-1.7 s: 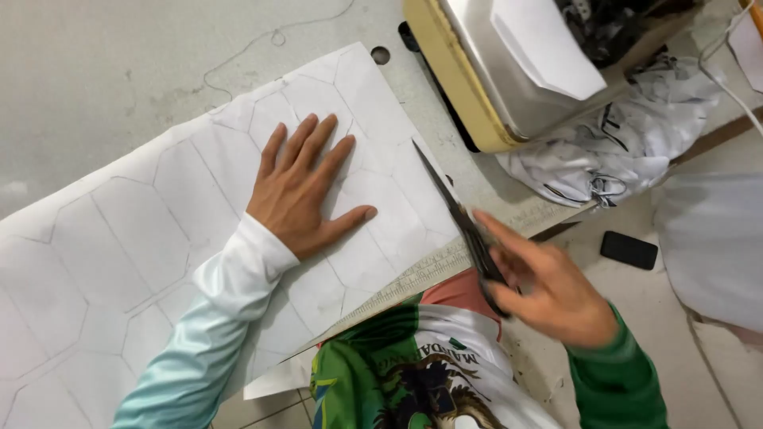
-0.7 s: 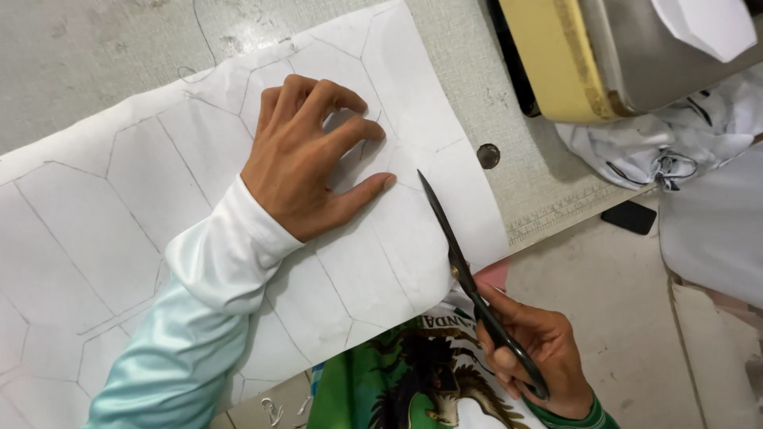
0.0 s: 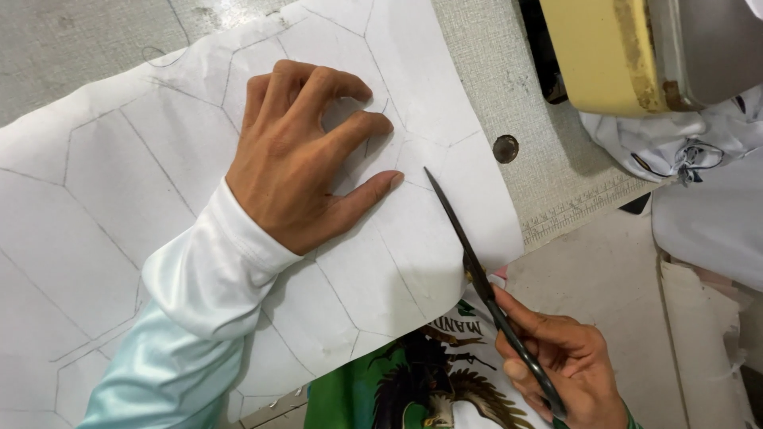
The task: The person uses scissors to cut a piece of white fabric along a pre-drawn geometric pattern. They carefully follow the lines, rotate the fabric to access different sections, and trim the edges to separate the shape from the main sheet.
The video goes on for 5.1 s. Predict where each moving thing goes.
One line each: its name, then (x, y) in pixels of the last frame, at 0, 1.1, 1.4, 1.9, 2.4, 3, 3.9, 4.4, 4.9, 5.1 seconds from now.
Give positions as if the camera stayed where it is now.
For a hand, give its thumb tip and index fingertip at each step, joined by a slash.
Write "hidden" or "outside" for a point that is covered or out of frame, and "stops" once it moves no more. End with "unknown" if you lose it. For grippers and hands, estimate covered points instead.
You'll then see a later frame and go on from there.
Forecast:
black tailor's scissors: (482, 284) (473, 273) (471, 266) (467, 262) (466, 255) (464, 253) (460, 243) (455, 229) (458, 232) (455, 223)
large white fabric sheet with drawn pattern: (215, 220) (245, 194) (245, 187) (245, 184) (244, 184) (241, 183) stops
right hand: (512, 358)/(504, 291) (484, 347)/(492, 275) (492, 336)/(486, 271) (480, 337)/(488, 264) (486, 329)/(478, 261) (477, 329)/(482, 257) (472, 318)/(481, 246) (473, 305)/(469, 237) (474, 306)/(470, 238) (470, 299)/(468, 229)

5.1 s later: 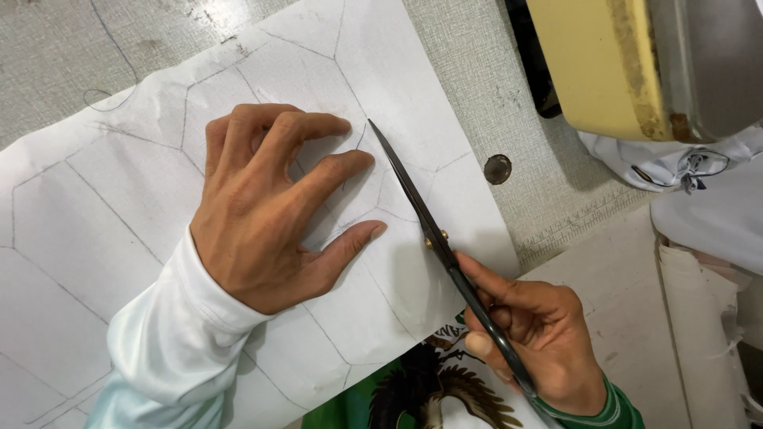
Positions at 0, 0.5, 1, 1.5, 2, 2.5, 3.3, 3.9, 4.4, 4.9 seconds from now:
black tailor's scissors: (446, 253) (442, 250) (438, 241) (438, 241) (433, 231) (431, 231) (456, 281) (452, 275) (453, 272) (450, 264)
large white fabric sheet with drawn pattern: (203, 238) (206, 237) (207, 236) (206, 238) (204, 238) (203, 254) (215, 327) (198, 313) (202, 310) (204, 304)
left hand: (387, 218)/(360, 169) (387, 221)/(361, 167) (385, 224)/(362, 162) (385, 223)/(360, 164) (388, 230)/(363, 163) (344, 152)/(330, 117) (376, 232)/(363, 165) stops
right hand: (464, 336)/(460, 258) (458, 340)/(456, 258) (458, 326)/(453, 247) (458, 326)/(450, 245) (457, 316)/(449, 235) (456, 317)/(447, 231) (478, 364)/(475, 284) (473, 365)/(473, 280) (476, 358)/(471, 277) (471, 353)/(470, 270)

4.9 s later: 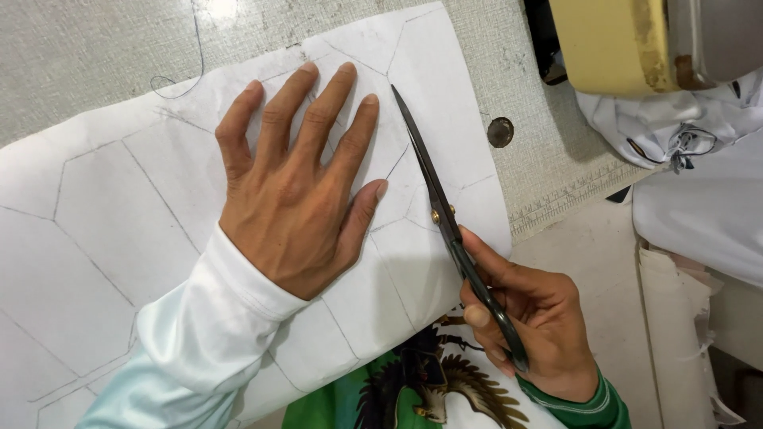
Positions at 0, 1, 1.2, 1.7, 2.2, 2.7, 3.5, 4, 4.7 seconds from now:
black tailor's scissors: (449, 226) (445, 216) (446, 214) (439, 200) (433, 178) (427, 141) (622, 230) (631, 240) (617, 248)
large white fabric sheet with drawn pattern: (203, 242) (202, 238) (201, 239) (200, 244) (188, 251) (153, 295) (42, 216) stops
small white fabric strip: hidden hidden hidden hidden hidden (462, 111) (487, 120) (483, 78) (483, 75)
left hand: (378, 179)/(368, 107) (377, 182)/(368, 108) (379, 181)/(369, 107) (380, 181)/(373, 108) (382, 182)/(374, 104) (382, 183)/(373, 109) (474, 171)/(527, 80) (479, 130)/(482, 123) (474, 172)/(525, 127)
right hand: (467, 313)/(468, 234) (466, 299)/(463, 220) (465, 294)/(461, 220) (457, 280)/(456, 204) (447, 259)/(442, 180) (436, 220)/(432, 141) (606, 321)/(637, 241) (606, 320)/(651, 251) (596, 326)/(632, 258)

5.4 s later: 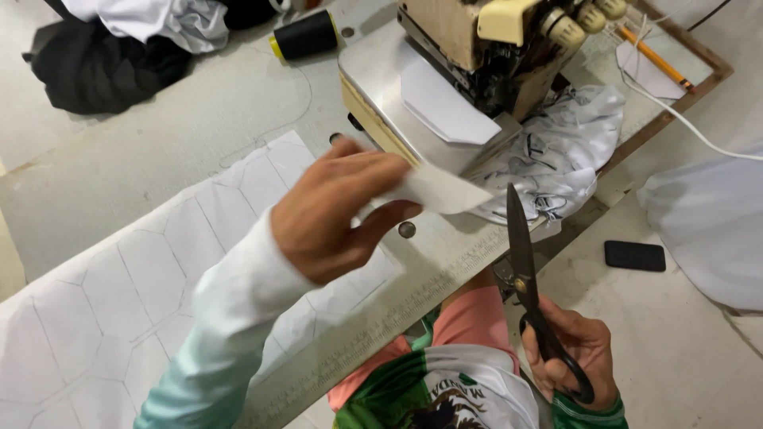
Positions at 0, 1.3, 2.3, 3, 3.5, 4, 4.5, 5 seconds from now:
black tailor's scissors: (527, 292) (461, 288) (463, 291) (471, 303) (473, 307) (473, 308) (473, 306) (479, 311)
small white fabric strip: (423, 185) (375, 209) (375, 212) (382, 218) (379, 222) stops
left hand: (416, 205)/(424, 203) (407, 217)/(378, 248) (412, 224)/(370, 257) (412, 233)/(399, 250) (406, 237)/(399, 260) (406, 237)/(401, 255) (406, 237)/(405, 255) (406, 238)/(410, 247)
right hand: (547, 369)/(544, 296) (496, 363)/(474, 285) (498, 382)/(472, 290) (489, 389)/(485, 299) (487, 385)/(490, 302) (488, 394)/(489, 307) (486, 393)/(490, 311) (478, 366)/(491, 310)

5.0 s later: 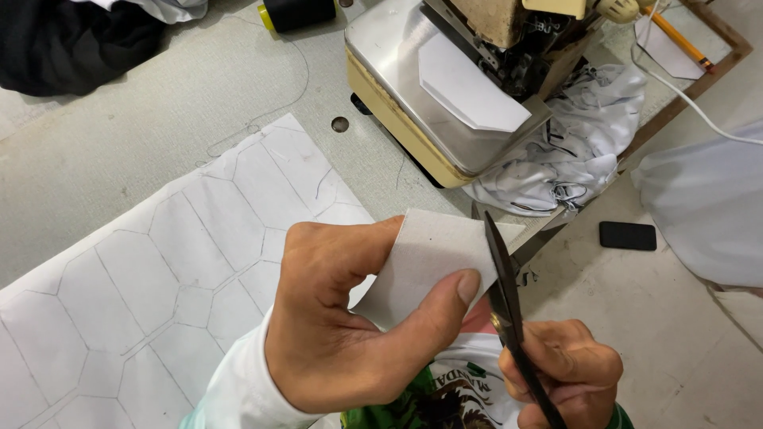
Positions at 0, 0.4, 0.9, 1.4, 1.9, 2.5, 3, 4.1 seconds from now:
black tailor's scissors: (509, 324) (510, 317) (511, 209) (518, 173) (561, 147) (511, 278) (499, 319) (504, 316)
small white fabric strip: (429, 259) (423, 252) (452, 261) (391, 160) (320, 198) (297, 204) (307, 214) (321, 222)
left hand: (465, 274)/(466, 281) (465, 269)/(433, 304) (487, 269)/(483, 222) (490, 346)/(490, 257) (485, 300)/(487, 240) (378, 207)/(355, 168) (402, 220)/(378, 188) (433, 233)/(411, 208)
right hand: (506, 380)/(529, 328) (523, 405)/(531, 322) (472, 310)/(519, 238) (482, 271)/(534, 177) (512, 258)/(576, 165) (549, 376)/(516, 268) (562, 428)/(513, 306) (546, 414)/(519, 304)

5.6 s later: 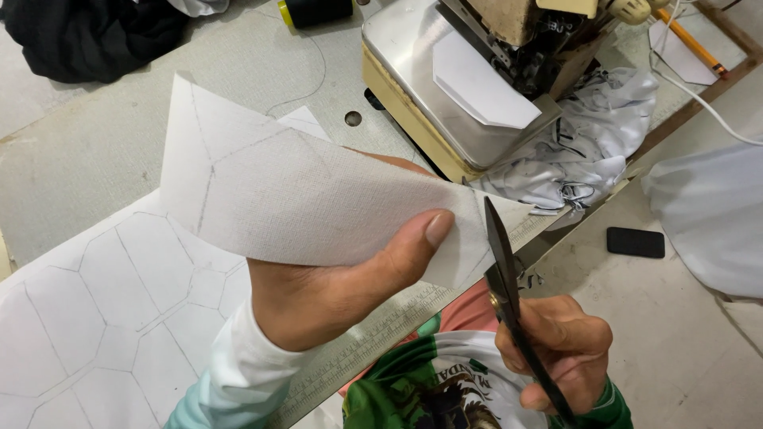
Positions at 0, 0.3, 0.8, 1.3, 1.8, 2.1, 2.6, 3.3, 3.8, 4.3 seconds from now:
black tailor's scissors: (507, 306) (506, 307) (507, 310) (507, 311) (506, 312) (504, 310) (497, 275) (486, 295) stops
small white fabric strip: (328, 200) (328, 201) (325, 203) (325, 206) (322, 210) (315, 204) (290, 201) (317, 211) (317, 218) (322, 225)
left hand: (442, 216)/(420, 200) (442, 217)/(419, 202) (445, 222)/(418, 199) (445, 220)/(417, 209) (444, 224)/(418, 207) (442, 225)/(408, 206) (349, 175)/(310, 168) (410, 186)/(346, 173) (422, 195)/(341, 187) (429, 203)/(349, 190)
right hand: (527, 400)/(521, 305) (528, 398)/(523, 306) (524, 400)/(523, 303) (511, 376)/(524, 304) (513, 399)/(520, 307) (504, 392)/(515, 305) (513, 371)/(515, 277) (523, 400)/(499, 290) (509, 392)/(501, 287) (518, 396)/(503, 291)

